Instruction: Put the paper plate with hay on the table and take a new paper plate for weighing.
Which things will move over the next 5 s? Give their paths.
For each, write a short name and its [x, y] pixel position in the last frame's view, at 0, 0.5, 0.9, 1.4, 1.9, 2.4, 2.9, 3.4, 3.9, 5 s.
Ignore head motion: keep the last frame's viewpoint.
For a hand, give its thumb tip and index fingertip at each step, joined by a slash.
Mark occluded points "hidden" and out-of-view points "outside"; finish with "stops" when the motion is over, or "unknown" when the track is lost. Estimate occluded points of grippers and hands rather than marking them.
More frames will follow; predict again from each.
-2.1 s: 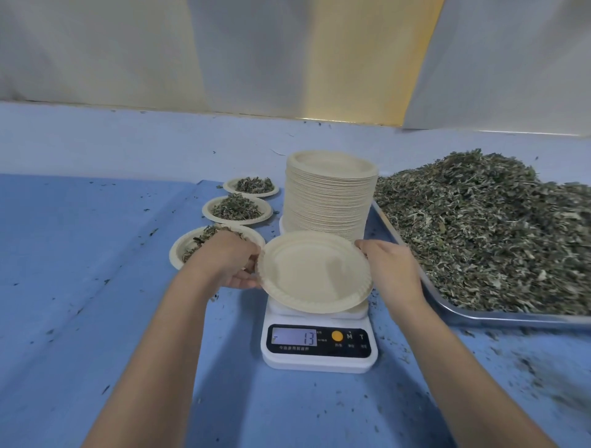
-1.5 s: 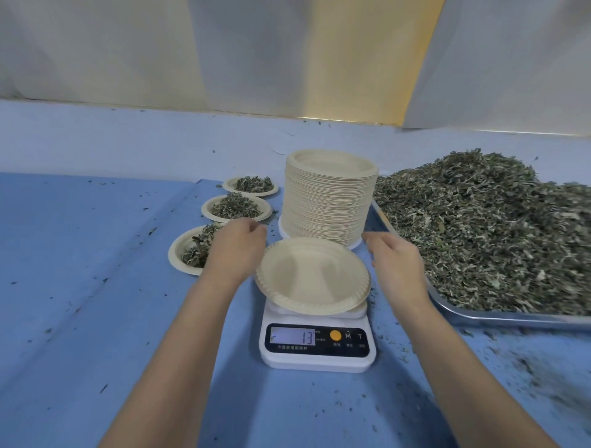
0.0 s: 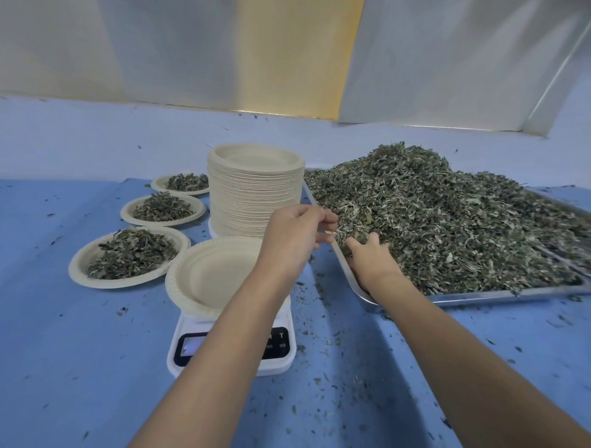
handful of dried hay: hidden [383, 231] [327, 194] [206, 248] [211, 247] [205, 249] [216, 281] stops
left hand: [321, 211]/[341, 218] [307, 221]/[325, 224] [271, 209]/[286, 216] [215, 190]/[232, 204] [207, 208]/[208, 217] [178, 203]/[188, 205] [171, 198]/[177, 205] [182, 198]/[189, 202] [213, 198]/[226, 201] [194, 204]/[209, 209]
right hand: [358, 255]/[351, 247] [379, 220]/[382, 213] [328, 175]/[332, 164] [203, 235]/[196, 214] [208, 244]/[208, 226] [213, 244]/[216, 232] [232, 230]/[227, 228] [232, 215]/[232, 216] [217, 226]/[212, 208] [223, 221]/[218, 216]

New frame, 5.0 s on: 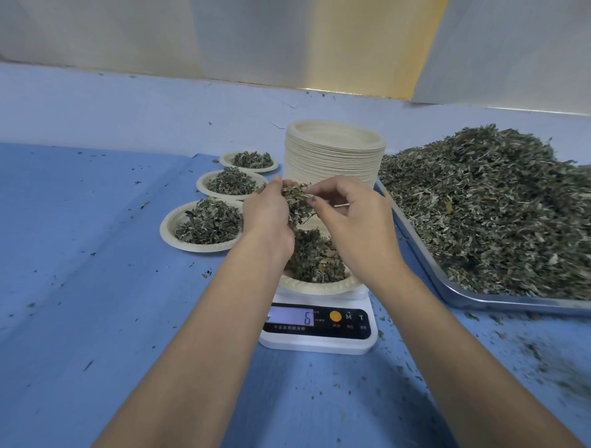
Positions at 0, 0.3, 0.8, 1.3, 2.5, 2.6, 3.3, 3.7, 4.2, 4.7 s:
left hand: [278, 179]/[296, 184] [261, 178]/[276, 182] [260, 178]/[274, 182] [263, 181]/[276, 184] [259, 173]/[272, 177] [257, 174]/[270, 177] [259, 177]/[273, 179] [277, 173]/[293, 177] [291, 179]/[305, 183] [288, 181]/[303, 184]
right hand: [311, 196]/[307, 191] [332, 190]/[330, 185] [335, 196]/[328, 190] [337, 198]/[327, 183] [337, 185]/[335, 177] [338, 186]/[337, 178] [330, 188]/[326, 181] [299, 198]/[300, 181] [308, 207]/[301, 197] [313, 195]/[313, 187]

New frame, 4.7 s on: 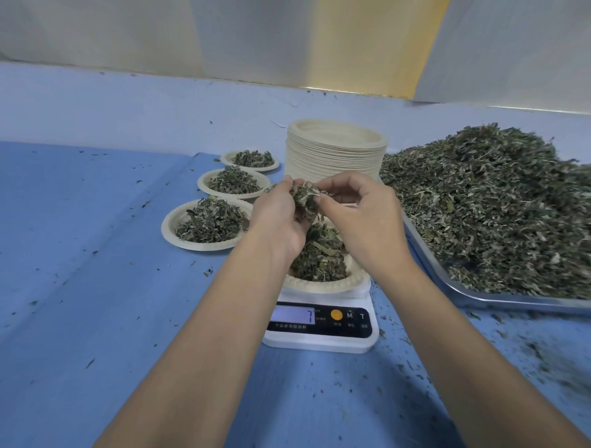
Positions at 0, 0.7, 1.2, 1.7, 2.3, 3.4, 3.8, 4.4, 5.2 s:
beige paper plate: [316, 254] [316, 254] [316, 254] [316, 254] [316, 254] [306, 245] [226, 254] [138, 304] [158, 309]
handful of dried hay: [317, 252] [317, 252] [317, 252] [317, 252] [317, 252] [302, 243] [218, 252] [136, 300] [144, 306]
left hand: [289, 180]/[304, 182] [361, 167]/[378, 171] [491, 210]/[485, 213] [482, 227]/[473, 194] [380, 192]/[398, 181] [252, 202]/[268, 190] [193, 140]/[215, 129] [167, 141]/[189, 128] [172, 146]/[193, 133]
right hand: [315, 194]/[315, 185] [381, 184]/[387, 177] [488, 233]/[486, 212] [489, 231]/[479, 214] [403, 213]/[393, 209] [350, 234]/[345, 236] [280, 236]/[279, 239] [216, 268]/[219, 273] [219, 270]/[224, 266]

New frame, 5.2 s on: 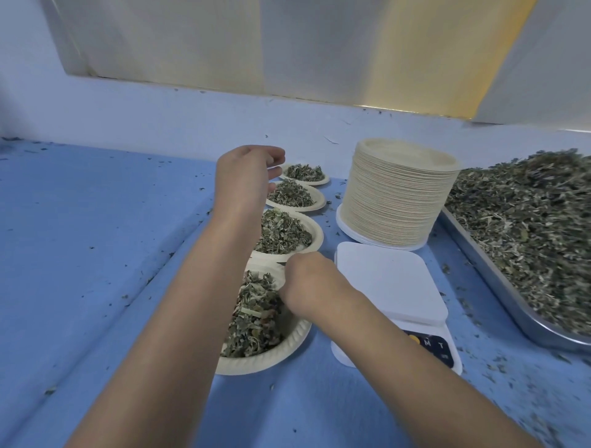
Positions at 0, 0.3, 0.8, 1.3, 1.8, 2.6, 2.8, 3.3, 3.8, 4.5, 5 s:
beige paper plate: [409, 155] [409, 155] [409, 155] [406, 151] [412, 147] [415, 182] [406, 236] [392, 271] [393, 274] [400, 274] [400, 274]
left hand: [265, 163]/[287, 152] [281, 165]/[304, 157] [358, 151]/[378, 143] [350, 162]/[365, 154] [360, 170]/[375, 161] [349, 176]/[352, 156] [337, 207]/[351, 195] [330, 232]/[334, 250] [337, 236]/[332, 256] [503, 235]/[493, 241] [519, 238]/[510, 244]
right hand: [289, 282]/[292, 279] [292, 260]/[310, 266] [398, 156]/[388, 145] [406, 157]/[396, 161] [417, 152]/[397, 139] [474, 181]/[493, 147] [464, 210]/[458, 192] [441, 247]/[434, 255] [438, 247]/[428, 259] [508, 281]/[523, 260] [496, 268]/[503, 249]

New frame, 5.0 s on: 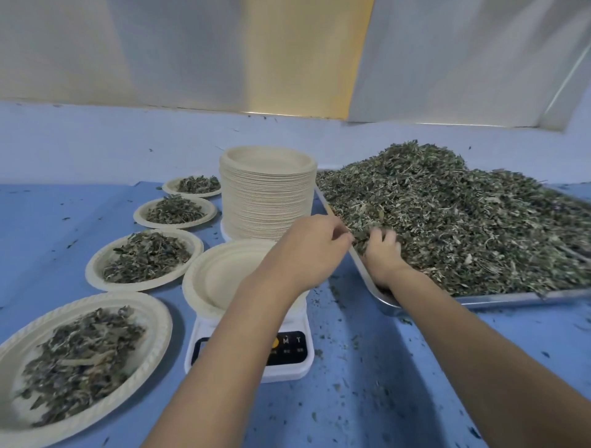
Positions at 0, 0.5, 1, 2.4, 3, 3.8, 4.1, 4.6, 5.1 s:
handful of dried hay: hidden hidden hidden [368, 212] [251, 249] [242, 259] [243, 260] [244, 281] [244, 281]
left hand: [349, 226]/[349, 232] [326, 212]/[334, 221] [318, 217]/[323, 225] [276, 211]/[291, 216] [225, 186]/[251, 204] [225, 206]/[241, 212] [229, 204]/[245, 222] [200, 189]/[212, 214] [193, 188]/[216, 204]
right hand: [364, 251]/[370, 233] [352, 240]/[354, 238] [353, 238]/[360, 236] [371, 191]/[355, 190] [244, 206]/[247, 222] [234, 211]/[230, 211] [240, 210]/[236, 211] [261, 206]/[257, 212] [254, 213]/[240, 224]

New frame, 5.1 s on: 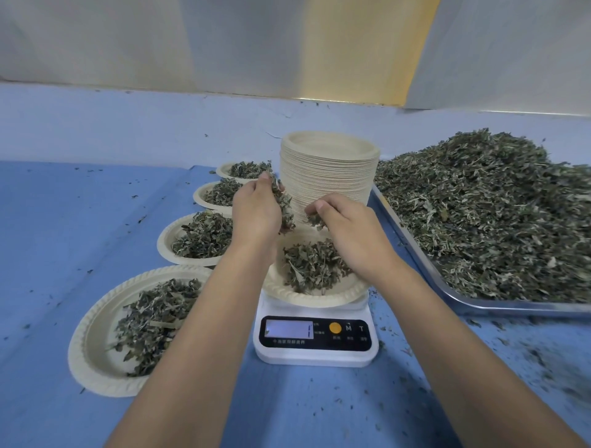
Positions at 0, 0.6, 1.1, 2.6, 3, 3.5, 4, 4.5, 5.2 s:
left hand: [262, 171]/[282, 187] [264, 172]/[283, 186] [272, 173]/[293, 190] [267, 183]/[285, 193] [267, 181]/[285, 189] [269, 186]/[284, 188] [283, 188]/[298, 191] [295, 179]/[307, 188] [293, 176]/[305, 190]
right hand: [320, 198]/[304, 208] [326, 190]/[310, 201] [318, 212]/[302, 192] [318, 202]/[317, 191] [319, 198]/[316, 189] [317, 196]/[312, 188] [303, 198]/[301, 193] [299, 209]/[302, 190] [311, 205]/[308, 196]

